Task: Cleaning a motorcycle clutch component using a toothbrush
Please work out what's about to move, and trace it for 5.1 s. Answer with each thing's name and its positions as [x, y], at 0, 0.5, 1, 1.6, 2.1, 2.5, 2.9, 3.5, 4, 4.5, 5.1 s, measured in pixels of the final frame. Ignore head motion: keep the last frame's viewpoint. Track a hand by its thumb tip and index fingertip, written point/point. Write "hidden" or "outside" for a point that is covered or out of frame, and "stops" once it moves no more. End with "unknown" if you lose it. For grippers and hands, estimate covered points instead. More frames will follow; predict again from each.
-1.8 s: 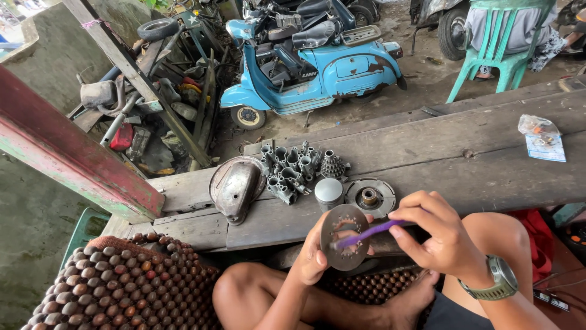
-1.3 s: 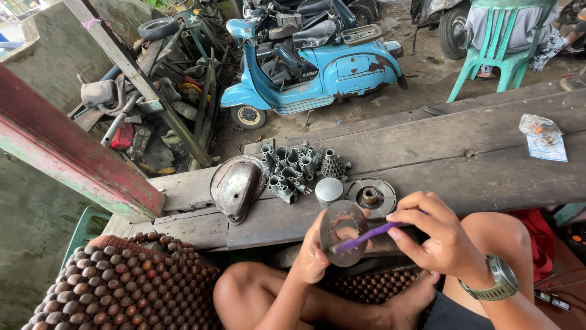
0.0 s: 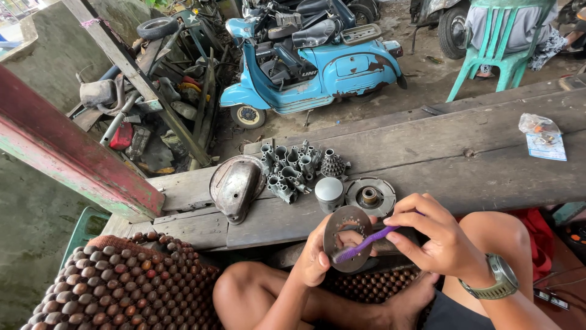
round toothed metal clutch plate: [347, 239] [334, 232] [336, 231] [327, 226] [326, 230] [324, 229] [322, 227] [325, 229] [330, 233] [337, 238] [352, 247]
purple toothbrush: [370, 240] [376, 233] [369, 241] [372, 228] [365, 241] [368, 236] [373, 228] [373, 232] [383, 216] [385, 212] [381, 211]
left hand: [324, 261]/[356, 212] [319, 262]/[341, 206] [321, 264]/[332, 197] [316, 261]/[316, 192] [315, 263]/[317, 193] [315, 266]/[314, 188] [315, 265]/[314, 191] [316, 266]/[318, 191] [316, 268]/[325, 194] [323, 273]/[335, 200] [333, 281]/[355, 208]
right hand: [391, 237]/[389, 226] [397, 231]/[393, 220] [387, 240]/[384, 229] [391, 229]/[388, 219] [384, 241]/[379, 231] [386, 236]/[383, 226] [391, 228]/[388, 218] [392, 233]/[389, 222] [403, 218]/[400, 209] stops

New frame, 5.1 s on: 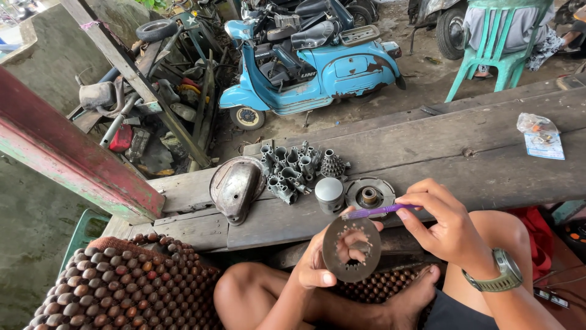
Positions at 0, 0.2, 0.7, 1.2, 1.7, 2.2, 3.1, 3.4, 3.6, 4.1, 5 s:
round toothed metal clutch plate: [352, 247] [340, 240] [342, 241] [345, 241] [341, 240] [351, 245] [352, 243] [346, 243] [358, 249] stops
purple toothbrush: [380, 210] [380, 209] [377, 213] [379, 213] [381, 210] [380, 215] [380, 215] [383, 212] [374, 222] stops
left hand: [333, 280]/[354, 208] [322, 272]/[339, 201] [327, 275]/[336, 199] [327, 272]/[341, 206] [319, 266]/[342, 205] [328, 270]/[357, 212] [328, 266]/[358, 209] [319, 262]/[353, 210] [333, 267]/[368, 225] [330, 263]/[370, 222] [325, 244]/[370, 237]
right hand: [402, 214]/[400, 204] [403, 213]/[401, 203] [399, 217]/[396, 206] [400, 217]/[397, 206] [401, 215]/[400, 204] [399, 218]/[396, 207] [401, 218]/[398, 206] [403, 215]/[402, 204] [395, 223]/[393, 213] stops

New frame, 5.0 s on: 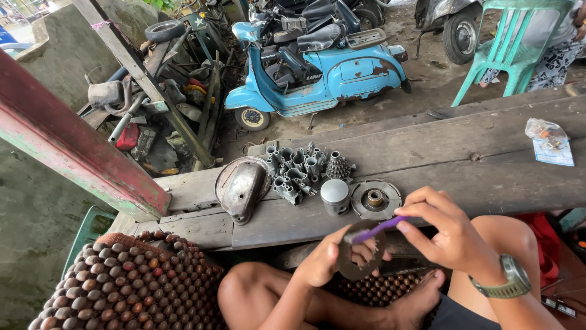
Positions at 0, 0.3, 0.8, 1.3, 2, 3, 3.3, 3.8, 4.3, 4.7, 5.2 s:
left hand: [332, 245]/[377, 239] [339, 246]/[379, 244] [336, 254]/[378, 230] [332, 258]/[373, 230] [328, 262]/[373, 224] [334, 268]/[369, 219] [340, 267]/[379, 229] [329, 269]/[362, 215] [331, 261]/[370, 224] [334, 247]/[378, 246] [333, 245]/[374, 252]

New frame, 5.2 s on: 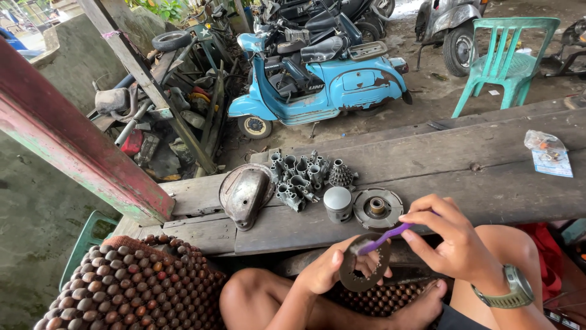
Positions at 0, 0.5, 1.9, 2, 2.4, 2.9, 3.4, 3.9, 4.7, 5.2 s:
round toothed metal clutch plate: [364, 262] [362, 258] [367, 261] [373, 262] [375, 263] [368, 262] [370, 261] [370, 261] [369, 262] [377, 263]
purple toothbrush: [385, 237] [397, 228] [400, 231] [399, 233] [399, 234] [399, 232] [397, 234] [397, 233] [395, 234] [401, 230]
left hand: [338, 251]/[377, 259] [334, 257]/[376, 246] [344, 270]/[375, 228] [355, 275]/[381, 231] [360, 283]/[380, 231] [350, 289]/[368, 229] [355, 291]/[370, 234] [354, 291]/[367, 237] [354, 293]/[367, 239] [363, 295]/[379, 240]
right hand: [406, 236]/[403, 222] [416, 230]/[414, 217] [412, 229]/[414, 219] [410, 232]/[410, 223] [409, 234]/[407, 222] [411, 230]/[408, 218] [407, 234]/[405, 221] [406, 232]/[404, 220] [404, 235]/[400, 224] [409, 229]/[405, 219]

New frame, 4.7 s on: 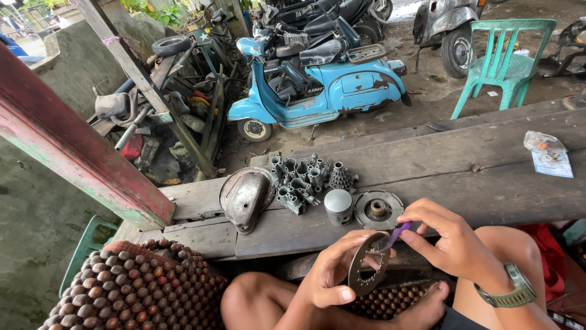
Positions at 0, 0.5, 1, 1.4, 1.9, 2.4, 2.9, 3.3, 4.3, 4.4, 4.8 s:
round toothed metal clutch plate: [369, 264] [377, 264] [383, 267] [387, 266] [381, 266] [380, 267] [370, 262] [368, 263] [367, 261] [363, 256] [362, 252]
purple toothbrush: [396, 235] [401, 231] [405, 234] [407, 233] [405, 233] [404, 237] [401, 237] stops
left hand: [354, 295]/[367, 240] [363, 297]/[379, 241] [367, 302]/[385, 246] [375, 302]/[388, 246] [367, 296]/[382, 241] [365, 295]/[382, 240] [354, 282]/[376, 235] [351, 278]/[378, 237] [340, 271]/[375, 234] [335, 263]/[374, 235] [336, 261]/[370, 228]
right hand: [404, 236]/[400, 225] [409, 229]/[405, 219] [408, 232]/[407, 221] [408, 233]/[407, 222] [406, 237]/[406, 219] [406, 244]/[406, 223] [402, 243]/[406, 221] stops

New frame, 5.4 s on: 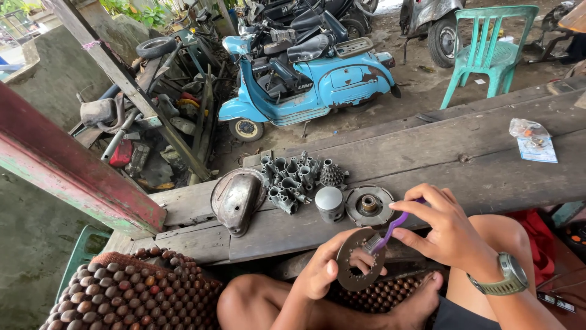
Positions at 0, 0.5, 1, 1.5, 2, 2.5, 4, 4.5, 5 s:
round toothed metal clutch plate: [361, 259] [359, 256] [350, 244] [351, 245] [349, 246] [351, 246] [372, 245] [369, 242] [357, 241]
purple toothbrush: [391, 228] [391, 229] [384, 232] [384, 230] [382, 235] [381, 228] [404, 226] [402, 228] [390, 227]
left hand: [336, 266]/[368, 231] [330, 258]/[368, 225] [314, 234]/[359, 215] [315, 234]/[363, 216] [312, 236]/[357, 213] [317, 240]/[355, 210] [325, 233]/[381, 206] [320, 232]/[379, 208] [313, 235]/[365, 207]
right hand: [395, 235]/[394, 208] [398, 230]/[403, 209] [397, 234]/[400, 214] [397, 230]/[401, 209] [401, 229]/[399, 217] [402, 222]/[398, 213] [427, 233]/[426, 222] [430, 233]/[422, 221] [415, 232]/[410, 220]

